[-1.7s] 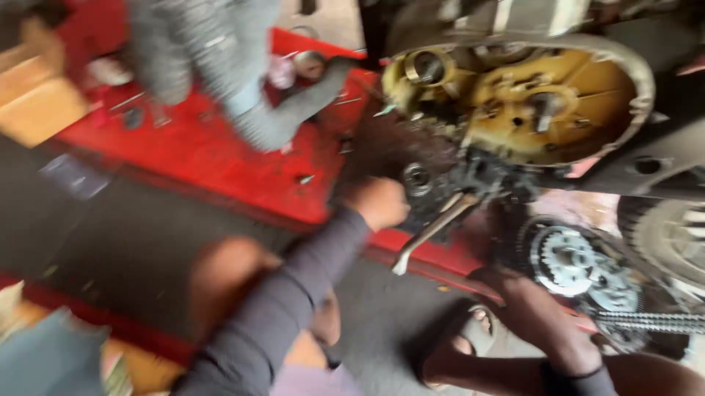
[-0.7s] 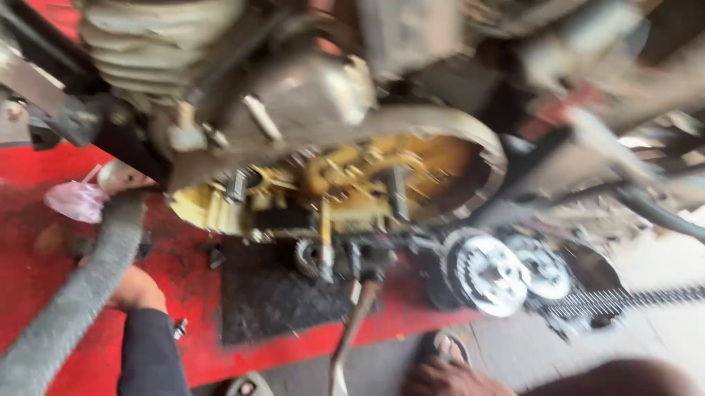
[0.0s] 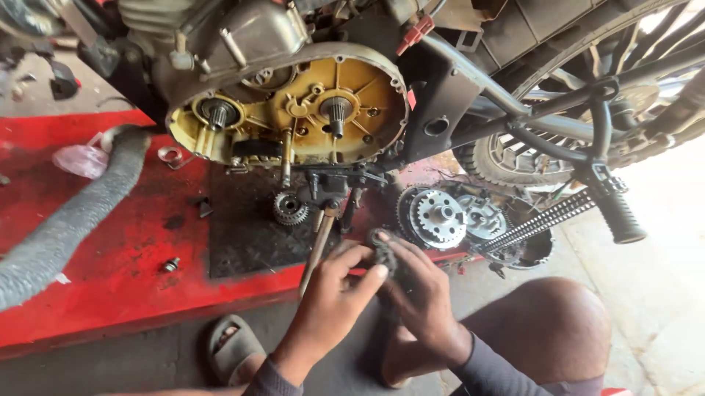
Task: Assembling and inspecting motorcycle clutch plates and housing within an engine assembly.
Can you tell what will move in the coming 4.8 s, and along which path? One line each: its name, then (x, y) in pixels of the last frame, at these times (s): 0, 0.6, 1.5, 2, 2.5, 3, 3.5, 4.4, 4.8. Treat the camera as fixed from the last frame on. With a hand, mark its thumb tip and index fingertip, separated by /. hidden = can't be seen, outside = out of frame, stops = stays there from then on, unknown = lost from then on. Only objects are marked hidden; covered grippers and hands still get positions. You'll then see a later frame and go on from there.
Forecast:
dark cleaning rag: (383, 260) (356, 153) (349, 146) (338, 144) (346, 146) (324, 164) (348, 136) (394, 131) (359, 124)
left hand: (370, 264)/(374, 254) (330, 233)/(330, 222) (305, 230)/(306, 219) (309, 231)/(308, 218) (314, 231)/(310, 216) (310, 232)/(305, 215) (306, 231)/(300, 214) (289, 228)/(283, 204) (299, 224)/(291, 199)
right hand: (377, 285)/(381, 242) (355, 160)/(350, 147) (354, 150)/(350, 140) (332, 153)/(332, 149) (341, 152)/(335, 143) (322, 171)/(313, 162) (343, 143)/(342, 136) (394, 140)/(393, 128) (365, 132)/(361, 126)

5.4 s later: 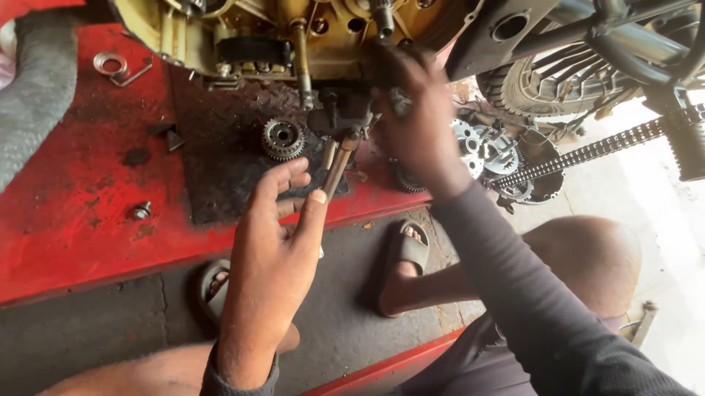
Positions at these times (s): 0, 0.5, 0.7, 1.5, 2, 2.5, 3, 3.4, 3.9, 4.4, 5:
dark cleaning rag: (386, 64) (426, 59) (404, 61) (382, 98) (402, 107) (379, 123) (394, 112) (368, 127) (359, 132) (381, 128) (343, 128)
left hand: (322, 196)/(306, 163) (321, 193)/(309, 163) (323, 198)/(313, 169) (363, 189)/(359, 169) (351, 174)/(347, 161) (373, 172)/(360, 140) (389, 177)/(379, 157) (386, 184)/(376, 160) (394, 189)/(390, 170) (388, 175)/(380, 156) (354, 166)/(342, 146)
right hand: (389, 83)/(396, 50) (412, 90)/(401, 67) (402, 90)/(398, 62) (380, 118)/(381, 92) (386, 123)/(374, 102) (367, 133)/(352, 119) (386, 118)/(370, 102) (376, 140)/(352, 127) (389, 141)/(361, 132) (404, 135)/(388, 119) (348, 124)/(340, 109)

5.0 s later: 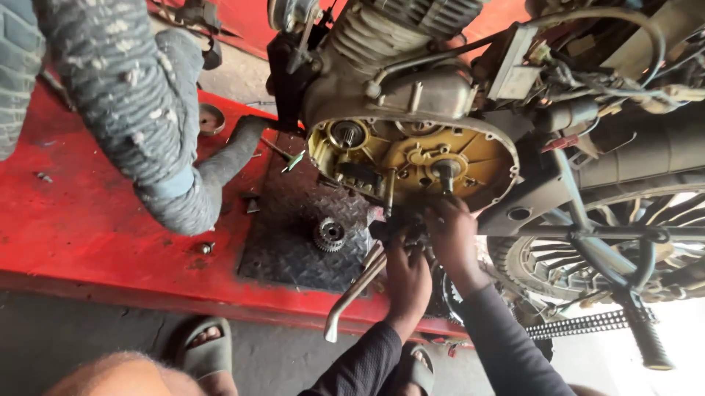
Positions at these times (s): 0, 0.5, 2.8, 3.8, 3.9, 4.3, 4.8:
dark cleaning rag: (424, 212) (395, 251) hidden (272, 230) stops
silver splined clutch hub: (453, 295) (453, 295) (453, 295) (454, 275) (456, 275) (463, 284) (406, 340)
stack of ring-shaped clutch plates: (514, 266) (514, 266) (514, 266) (479, 268) (482, 268) (505, 269) (434, 310)
left hand: (418, 243)/(411, 227) (387, 249)/(381, 240) unknown
right hand: (424, 212)/(422, 201) (415, 279)/(413, 250) (439, 317)/(436, 299) (454, 272)/(476, 267) (455, 271)/(475, 267) (476, 284)/(473, 266) (445, 342)/(440, 287)

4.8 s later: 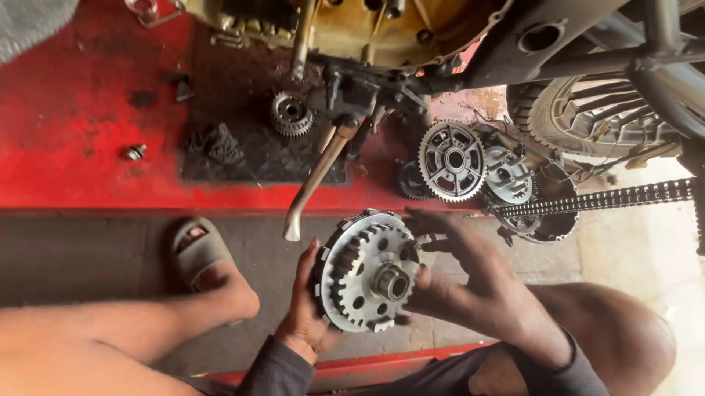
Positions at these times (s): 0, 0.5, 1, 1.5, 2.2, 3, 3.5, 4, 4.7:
silver splined clutch hub: (372, 275) (384, 294) (398, 304) (387, 269) (382, 267) (372, 259) (387, 273) (388, 282) (357, 254)
stack of ring-shaped clutch plates: (361, 272) (373, 284) (386, 292) (371, 266) (364, 265) (358, 259) (371, 272) (387, 300) (344, 260)
left hand: (312, 239)/(370, 236) (340, 264)/(384, 268) (362, 262)/(409, 272) (361, 257)/(389, 220) (346, 254)/(378, 209) (324, 239)/(379, 209) (356, 287)/(377, 203) (324, 221)/(353, 199) (308, 238)/(340, 195)
right hand: (409, 287)/(411, 214) (419, 257)/(415, 233) (408, 283)/(421, 237) (381, 338)/(386, 219) (379, 335)/(378, 223) (401, 280)/(396, 257) (411, 322)/(407, 213) (406, 312)/(411, 267) (368, 332)/(372, 286)

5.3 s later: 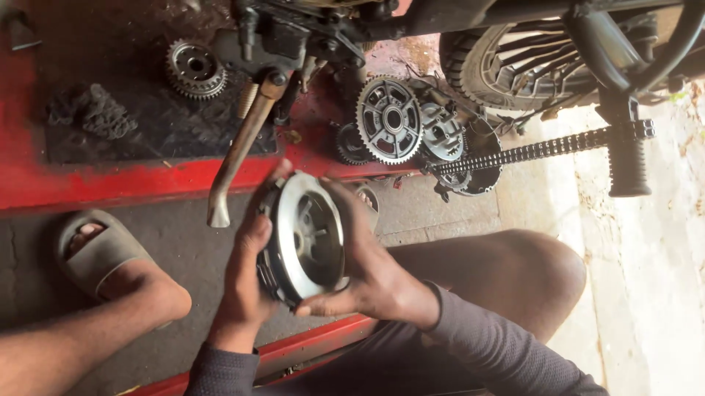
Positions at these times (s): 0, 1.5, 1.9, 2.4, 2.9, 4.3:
silver splined clutch hub: (310, 238) (352, 230) (368, 212) (369, 230) (370, 229) (378, 232)
stack of ring-shaped clutch plates: (292, 242) (357, 229) (355, 217) (345, 238) (339, 240) (324, 240)
left hand: (255, 217)/(277, 166) (317, 217)/(287, 160) (306, 204)/(285, 160) (383, 298)/(327, 161) (373, 310)/(319, 162) (371, 305)/(308, 176)
right hand: (300, 314)/(322, 202) (391, 221)/(316, 188) (422, 183)/(332, 177) (367, 221)/(299, 220) (363, 226)/(292, 212) (338, 220)/(296, 200)

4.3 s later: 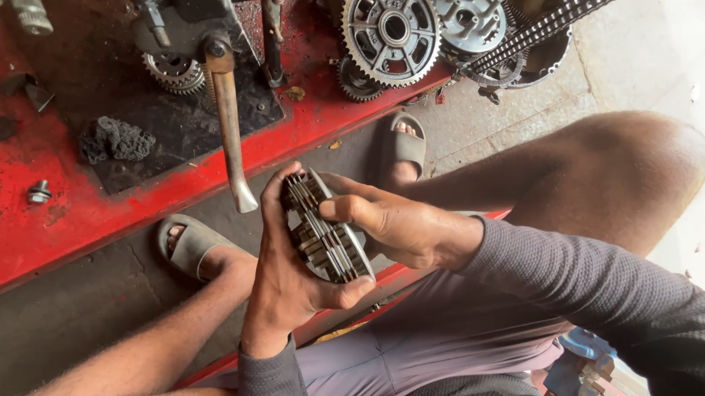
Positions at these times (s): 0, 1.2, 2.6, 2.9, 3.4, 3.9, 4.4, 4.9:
silver splined clutch hub: (333, 228) (417, 64) (351, 78) stops
stack of ring-shaped clutch plates: (321, 228) (309, 246) (255, 263) (272, 254) (270, 258) (247, 275) (237, 281) (249, 278)
single tabbed clutch friction plate: hidden (309, 246) (252, 265) (265, 259) (300, 238) (309, 243) (266, 284) (273, 281)
left hand: (366, 299)/(287, 163) (252, 233)/(328, 185) (205, 310)/(229, 171) (207, 238)/(242, 162) (230, 211)/(245, 165) (161, 342)/(232, 170) (152, 335)/(220, 177) (181, 296)/(232, 176)
right hand: (327, 203)/(299, 186) (458, 50)/(426, 43) (294, 354)/(275, 319) (304, 341)/(287, 316) (349, 294)/(345, 262) (401, 263)/(395, 245) (303, 375)/(307, 359) (301, 377)/(300, 360)

